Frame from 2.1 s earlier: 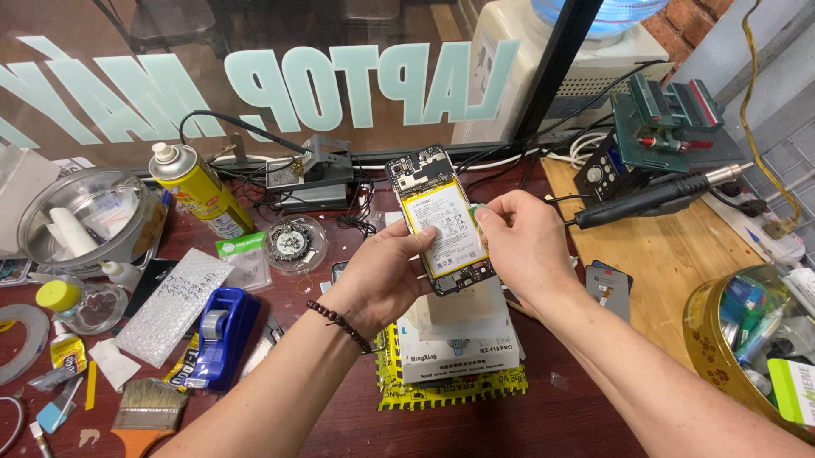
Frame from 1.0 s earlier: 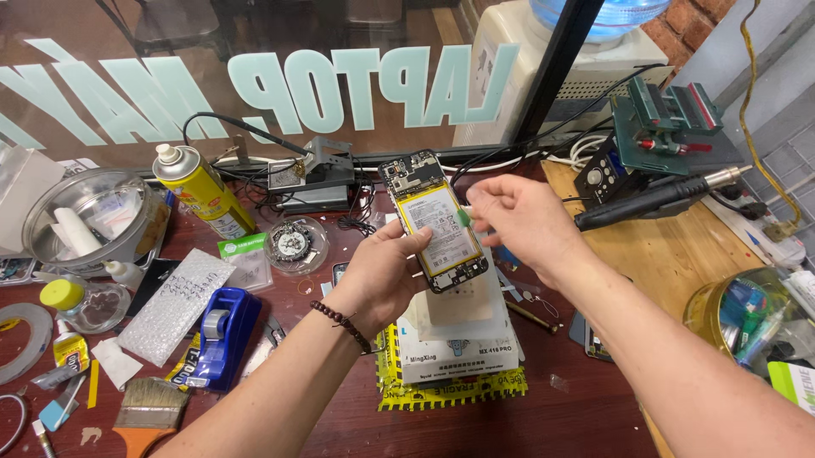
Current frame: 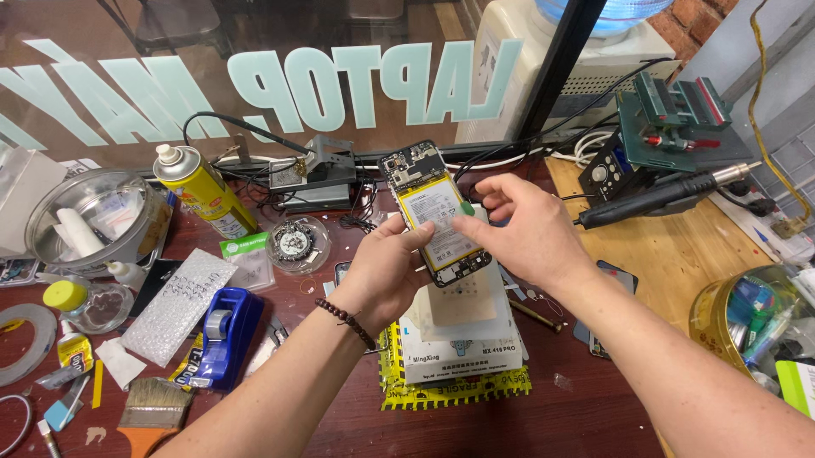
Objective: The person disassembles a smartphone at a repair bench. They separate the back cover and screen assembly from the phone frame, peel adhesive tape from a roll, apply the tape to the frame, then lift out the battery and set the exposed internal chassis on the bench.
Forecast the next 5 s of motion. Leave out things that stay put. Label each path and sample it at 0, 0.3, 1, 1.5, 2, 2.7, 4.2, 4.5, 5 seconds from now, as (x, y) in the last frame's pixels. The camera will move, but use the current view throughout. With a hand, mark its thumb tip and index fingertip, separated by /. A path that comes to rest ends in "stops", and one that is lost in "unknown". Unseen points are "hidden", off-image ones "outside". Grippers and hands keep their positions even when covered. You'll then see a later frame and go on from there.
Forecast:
opened smartphone chassis: (434, 214) (448, 218) (452, 224) (448, 223) (441, 234) (441, 235) (443, 248) (445, 251) (445, 264)
white phone battery with yellow edges: (438, 224) (454, 231) (458, 237) (454, 237) (458, 230) hidden hidden hidden hidden
left hand: (429, 223)/(438, 214) (443, 232)/(453, 219) (446, 237)/(457, 223) (442, 237)/(452, 225) (365, 159)/(440, 221) (439, 205)/(452, 208) (455, 240)/(462, 208) (459, 249)/(451, 200) (454, 249)/(473, 252)
right hand: (459, 222)/(481, 194) (472, 190)/(480, 187) (469, 192)/(465, 159) (462, 195)/(469, 154) (492, 229)/(479, 213) (465, 203)/(456, 215) (459, 219)/(448, 230) (449, 219)/(452, 248) (448, 225)/(445, 253)

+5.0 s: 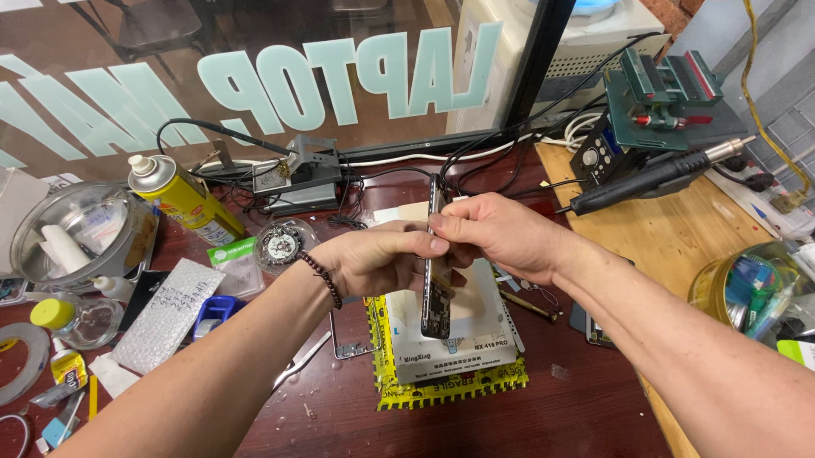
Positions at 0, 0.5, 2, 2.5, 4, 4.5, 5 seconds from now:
opened smartphone chassis: (436, 260) (435, 271) (440, 272) (452, 271) (441, 282) (428, 273) (429, 247)
white phone battery with yellow edges: hidden (443, 273) (445, 255) hidden (444, 267) (468, 250) (479, 224)
left hand: (443, 244)/(464, 245) (438, 258)/(462, 259) (445, 263)/(465, 266) (458, 252)/(476, 256) (435, 227)/(461, 260) (414, 221)/(444, 229) (406, 189)/(434, 204)
right hand: (436, 220)/(435, 248) (434, 234)/(447, 262) (449, 238)/(465, 262) (456, 232)/(462, 259) (448, 241)/(460, 261) (477, 211)/(489, 230) (489, 195)/(472, 197)

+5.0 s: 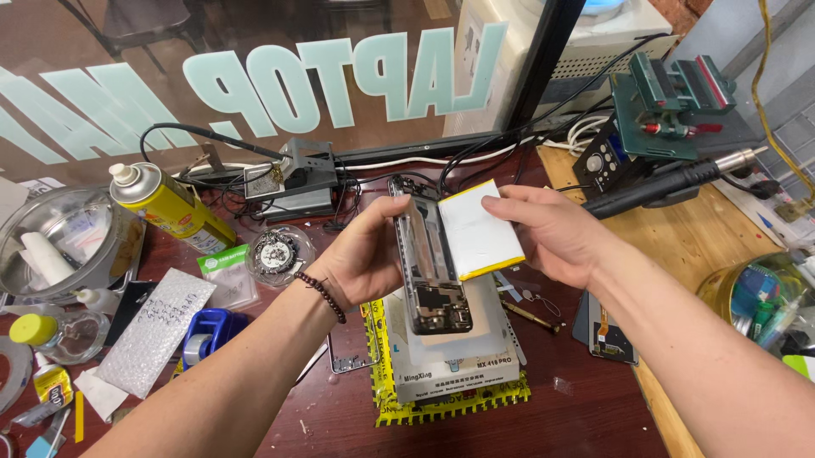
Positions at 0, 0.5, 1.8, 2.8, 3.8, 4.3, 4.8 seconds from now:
opened smartphone chassis: (429, 257) (456, 251) (426, 293) stops
white phone battery with yellow edges: (480, 230) (497, 220) (480, 211) (469, 180) (464, 238) (458, 214) (457, 222)
left hand: (405, 195)/(434, 209) (454, 204)/(473, 204) (480, 172)/(476, 184) (437, 196)/(458, 190) (437, 197)/(438, 213) (424, 167)/(442, 186) (418, 167)/(439, 192)
right hand: (491, 201)/(473, 202) (507, 199)/(471, 198) (492, 177)/(480, 179) (530, 172)/(517, 139) (481, 205)/(473, 210) (489, 178)/(474, 185) (472, 181)/(453, 204)

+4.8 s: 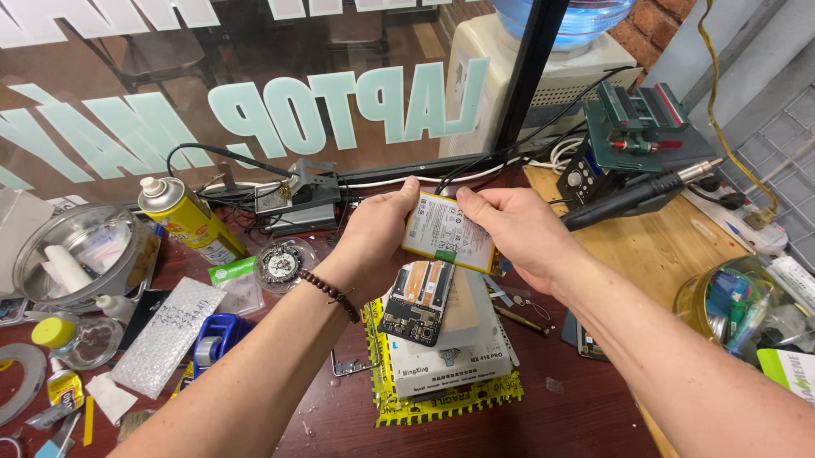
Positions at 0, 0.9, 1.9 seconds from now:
white phone battery with yellow edges: (451, 233) (480, 224) (630, 356)
left hand: (414, 183)/(433, 205) (444, 199)/(462, 204) (424, 190)/(430, 188)
right hand: (463, 195)/(446, 217) (535, 181)/(498, 203) (640, 351)/(657, 329)

